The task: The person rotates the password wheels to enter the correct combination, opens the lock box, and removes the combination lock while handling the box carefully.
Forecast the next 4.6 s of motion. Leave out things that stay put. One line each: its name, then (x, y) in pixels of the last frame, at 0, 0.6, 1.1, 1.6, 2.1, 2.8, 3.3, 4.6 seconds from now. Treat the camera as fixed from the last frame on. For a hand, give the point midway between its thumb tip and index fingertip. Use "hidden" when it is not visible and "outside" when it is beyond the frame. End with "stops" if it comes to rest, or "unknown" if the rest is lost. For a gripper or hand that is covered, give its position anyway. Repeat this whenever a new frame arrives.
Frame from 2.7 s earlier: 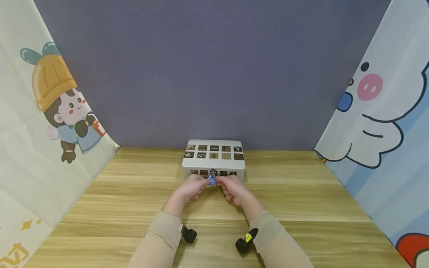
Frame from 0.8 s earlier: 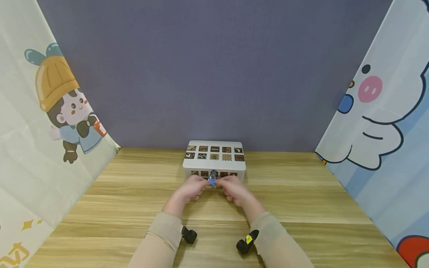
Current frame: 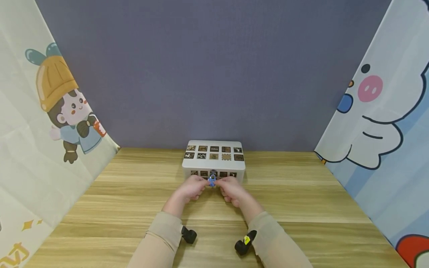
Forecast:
right hand: (215, 186) (215, 186) (215, 186) (218, 182) (220, 179) (217, 183) stops

